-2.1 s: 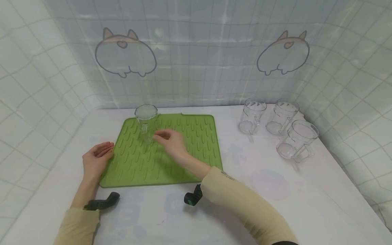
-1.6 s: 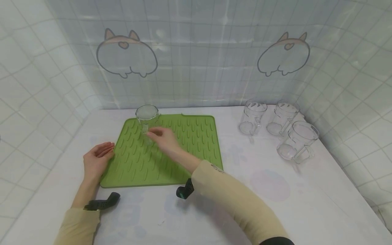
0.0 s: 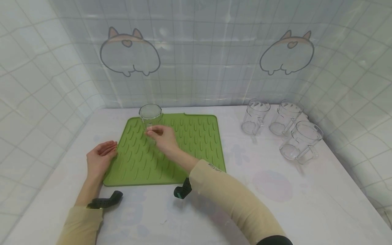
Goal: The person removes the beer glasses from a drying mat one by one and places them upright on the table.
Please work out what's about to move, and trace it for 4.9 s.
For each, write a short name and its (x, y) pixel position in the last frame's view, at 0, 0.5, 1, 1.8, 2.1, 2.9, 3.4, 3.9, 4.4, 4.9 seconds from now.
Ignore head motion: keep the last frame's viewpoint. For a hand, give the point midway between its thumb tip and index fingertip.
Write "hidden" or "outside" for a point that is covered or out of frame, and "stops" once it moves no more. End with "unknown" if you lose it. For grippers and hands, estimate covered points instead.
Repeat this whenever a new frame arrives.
clear glass beer mug: (153, 122) (153, 123) (153, 123) (163, 122) (170, 121) (184, 127) (192, 127) (201, 130) (209, 133) (213, 133)
right hand: (140, 132) (143, 133) (143, 133) (153, 132) (160, 131) (174, 137) (183, 138) (194, 141) (202, 144) (206, 145)

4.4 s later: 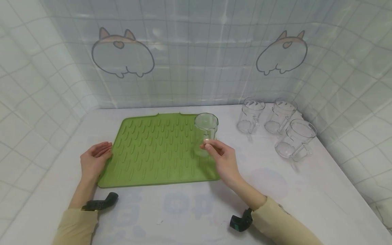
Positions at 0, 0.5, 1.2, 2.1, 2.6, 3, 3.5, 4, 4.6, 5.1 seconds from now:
clear glass beer mug: (205, 133) (209, 133) (212, 134) (214, 135) (215, 135) (215, 135) (214, 135) (211, 138) (202, 141) (200, 146)
left hand: (102, 148) (101, 147) (102, 148) (100, 145) (114, 138) (139, 133) (164, 138) (178, 141) (180, 142) (181, 143)
right hand: (198, 145) (202, 146) (202, 148) (204, 149) (204, 148) (204, 149) (203, 150) (200, 154) (193, 162) (190, 168)

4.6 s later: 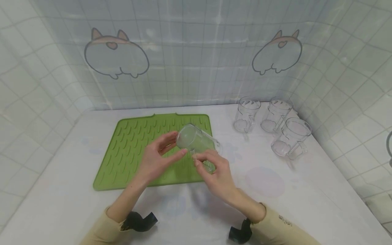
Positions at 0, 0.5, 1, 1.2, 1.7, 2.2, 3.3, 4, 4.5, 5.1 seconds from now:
clear glass beer mug: (198, 142) (196, 147) (194, 148) (193, 147) (187, 141) (180, 136) (179, 133) (183, 132) (187, 130) (188, 129)
left hand: (175, 142) (177, 144) (176, 144) (175, 143) (167, 138) (159, 133) (156, 131) (159, 133) (162, 135) (163, 136)
right hand: (188, 162) (185, 168) (183, 170) (182, 169) (185, 164) (192, 154) (189, 156) (196, 151) (199, 147) (201, 146)

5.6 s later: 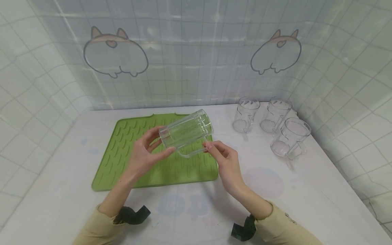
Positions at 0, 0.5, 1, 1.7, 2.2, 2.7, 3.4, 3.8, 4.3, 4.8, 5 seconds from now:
clear glass beer mug: (186, 131) (186, 131) (187, 132) (188, 134) (188, 136) (190, 136) (198, 132) (202, 133) (210, 132) (225, 133) (231, 134)
left hand: (162, 140) (163, 140) (165, 142) (170, 147) (173, 149) (170, 147) (144, 144) (125, 146) (102, 144) (92, 149) (93, 150)
right hand: (200, 146) (200, 144) (199, 144) (195, 149) (192, 152) (194, 150) (198, 147) (203, 147) (211, 147) (226, 147) (232, 147)

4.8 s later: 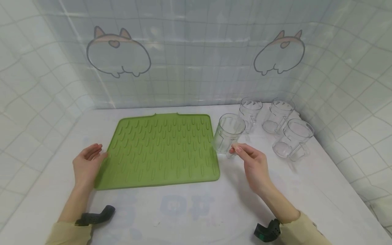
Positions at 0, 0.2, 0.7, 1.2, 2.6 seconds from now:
clear glass beer mug: (228, 134) (233, 135) (243, 137) (252, 138) (261, 137)
right hand: (229, 148) (235, 148) (244, 149) (253, 149) (262, 147)

